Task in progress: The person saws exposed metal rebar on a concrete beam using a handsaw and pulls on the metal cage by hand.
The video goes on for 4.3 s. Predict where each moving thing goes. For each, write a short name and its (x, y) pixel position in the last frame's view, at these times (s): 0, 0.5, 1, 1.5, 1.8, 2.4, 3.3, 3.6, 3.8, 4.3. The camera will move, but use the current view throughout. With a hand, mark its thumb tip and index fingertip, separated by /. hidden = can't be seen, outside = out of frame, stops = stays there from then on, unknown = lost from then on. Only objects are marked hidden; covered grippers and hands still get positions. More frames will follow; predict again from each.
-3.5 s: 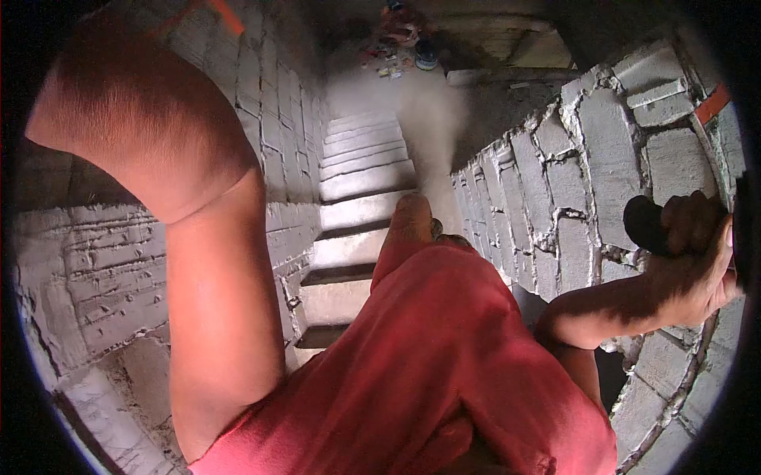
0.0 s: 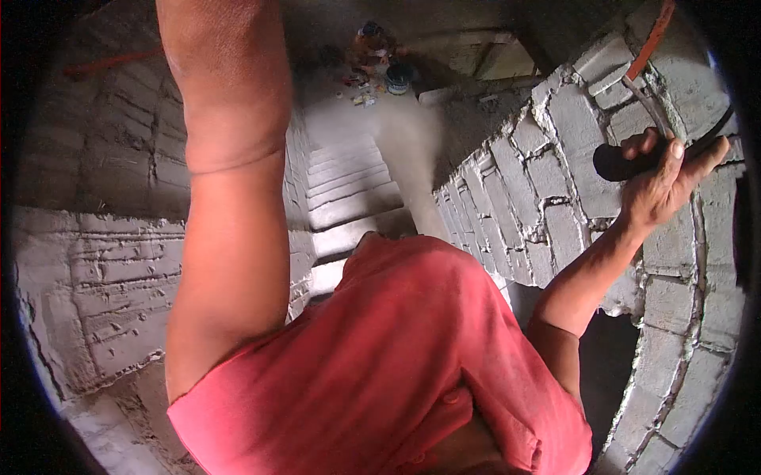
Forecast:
hacksaw with orange blade and black handle: hidden hidden (673, 124) hidden hidden hidden hidden hidden (686, 66) hidden

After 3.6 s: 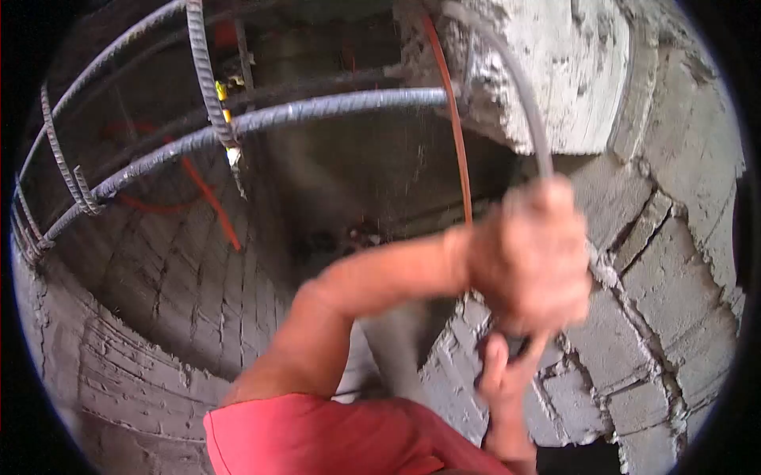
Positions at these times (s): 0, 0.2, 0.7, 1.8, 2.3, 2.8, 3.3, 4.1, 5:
hacksaw with orange blade and black handle: (505, 184) (509, 215) (504, 192) (508, 174) (503, 227) (504, 190) (507, 211) (496, 231) (504, 190)
left hand: (573, 294)/(538, 281) (564, 327)/(530, 316) (575, 298)/(535, 283) (582, 273)/(539, 259) (557, 332)/(523, 322) (569, 297)/(533, 284) (568, 316)/(531, 306) (564, 339)/(527, 332) (575, 295)/(543, 286)
right hand: (494, 335)/(542, 301) (493, 354)/(529, 323) (492, 333)/(538, 301) (495, 316)/(545, 282) (488, 345)/(528, 314) (491, 323)/(535, 293) (488, 338)/(518, 310) (488, 354)/(527, 326) (494, 330)/(506, 314)

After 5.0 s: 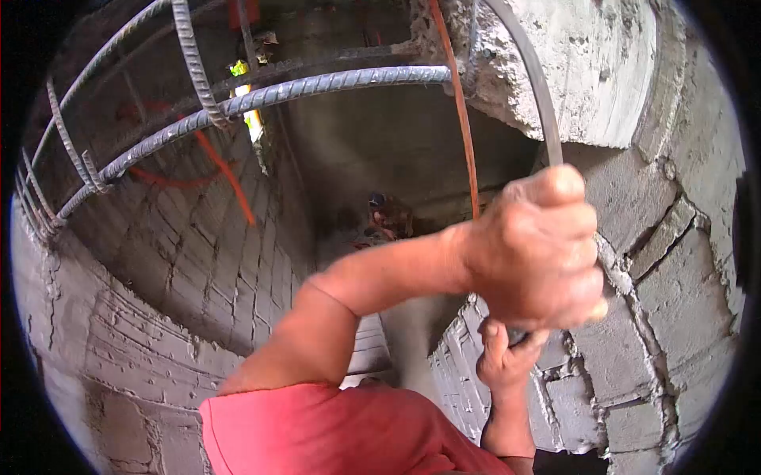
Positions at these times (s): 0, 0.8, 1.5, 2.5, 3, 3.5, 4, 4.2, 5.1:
hacksaw with orange blade and black handle: (515, 178) (516, 229) (515, 227) (515, 198) (515, 224) (518, 172) (510, 229) (513, 178) (542, 222)
left hand: (580, 304)/(543, 290) (549, 352)/(521, 342) (572, 334)/(532, 316) (565, 331)/(528, 313) (564, 346)/(527, 330) (586, 302)/(544, 283) (557, 356)/(520, 339) (577, 309)/(532, 289) (609, 286)/(579, 265)
right hand: (495, 327)/(509, 312) (492, 335)/(504, 321) (492, 341)/(507, 324) (486, 336)/(492, 325) (486, 348)/(499, 326) (497, 322)/(505, 306) (485, 350)/(510, 327) (483, 324)/(514, 295) (383, 419)/(398, 409)

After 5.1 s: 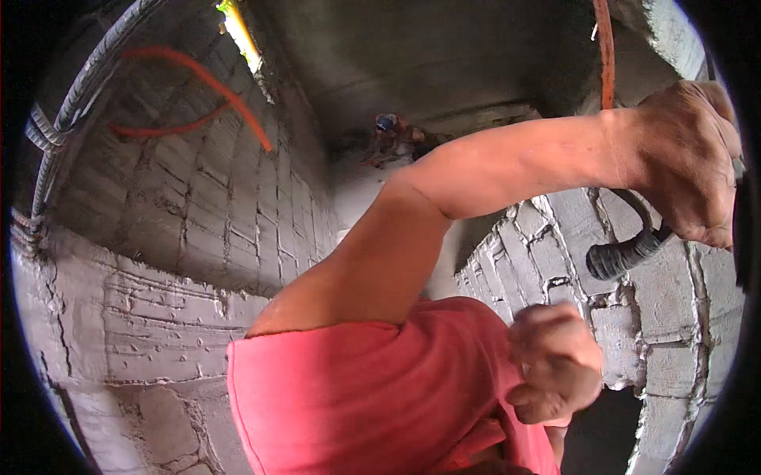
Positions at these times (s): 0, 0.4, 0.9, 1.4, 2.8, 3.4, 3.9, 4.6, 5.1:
hacksaw with orange blade and black handle: (660, 137) (661, 139) (655, 103) (647, 73) (651, 66) (662, 86) (681, 117) (658, 109) (645, 102)
left hand: (715, 220)/(698, 191) (718, 238)/(700, 196) (708, 233)/(693, 192) (700, 224)/(682, 182) (705, 221)/(683, 158) (698, 230)/(701, 128) unknown
right hand: (533, 384)/(534, 362) (399, 468)/(346, 414) outside (547, 415)/(534, 375) (632, 286)/(660, 224) (642, 269)/(675, 225) (651, 301)/(677, 239) (623, 285)/(664, 236) (598, 289)/(655, 265)

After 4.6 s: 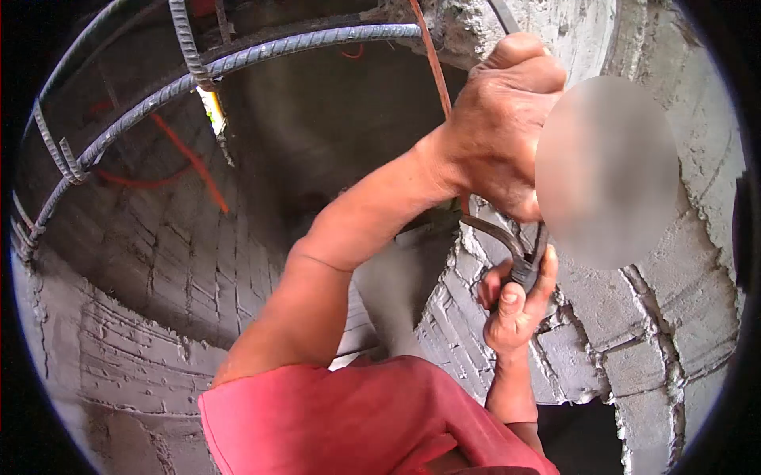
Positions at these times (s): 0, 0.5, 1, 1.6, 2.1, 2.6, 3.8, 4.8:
hacksaw with orange blade and black handle: (497, 137) (496, 135) (499, 146) (500, 144) (496, 136) (490, 99) (490, 109) (492, 111)
left hand: (574, 194)/(538, 161) (572, 200)/(541, 181) (562, 220)/(533, 201) (562, 222)/(529, 206) (571, 202)/(537, 186) (566, 144)/(530, 128) (573, 167)/(538, 150) (569, 178)/(528, 162)
right hand: (503, 294)/(548, 244) (495, 305)/(549, 273) (492, 307)/(547, 273) (493, 310)/(546, 279) (502, 297)/(550, 263) (495, 264)/(546, 227) (494, 299)/(552, 258) (491, 285)/(543, 249)

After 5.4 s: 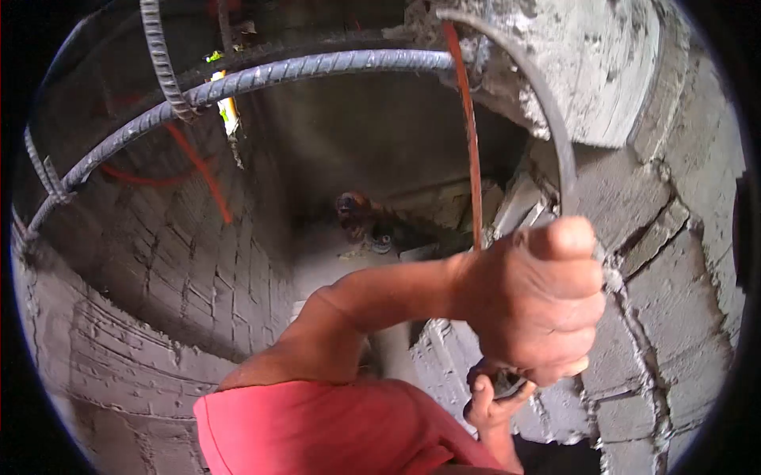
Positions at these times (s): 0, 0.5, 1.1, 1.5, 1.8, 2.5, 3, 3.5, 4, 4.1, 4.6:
hacksaw with orange blade and black handle: (523, 208) (527, 159) (536, 197) (527, 206) (525, 203) (527, 171) (524, 209) (524, 180) (522, 170) (519, 209) (528, 184)
left hand: (577, 326)/(546, 312) (600, 264)/(563, 239) (559, 322)/(541, 303) (584, 317)/(555, 296) (572, 333)/(540, 320) (597, 278)/(568, 255) (567, 325)/(539, 310) (594, 296)/(554, 274) (600, 290)/(559, 270) (584, 319)/(546, 300) (594, 286)/(559, 263)
right hand: (486, 369)/(538, 347) (491, 335)/(554, 308) (487, 361)/(554, 342) (485, 368)/(548, 348) (490, 368)/(545, 356) (489, 346)/(556, 318) (482, 363)/(540, 347) (488, 347)/(551, 324) (492, 343)/(546, 315) (483, 365)/(538, 347) (487, 342)/(553, 317)

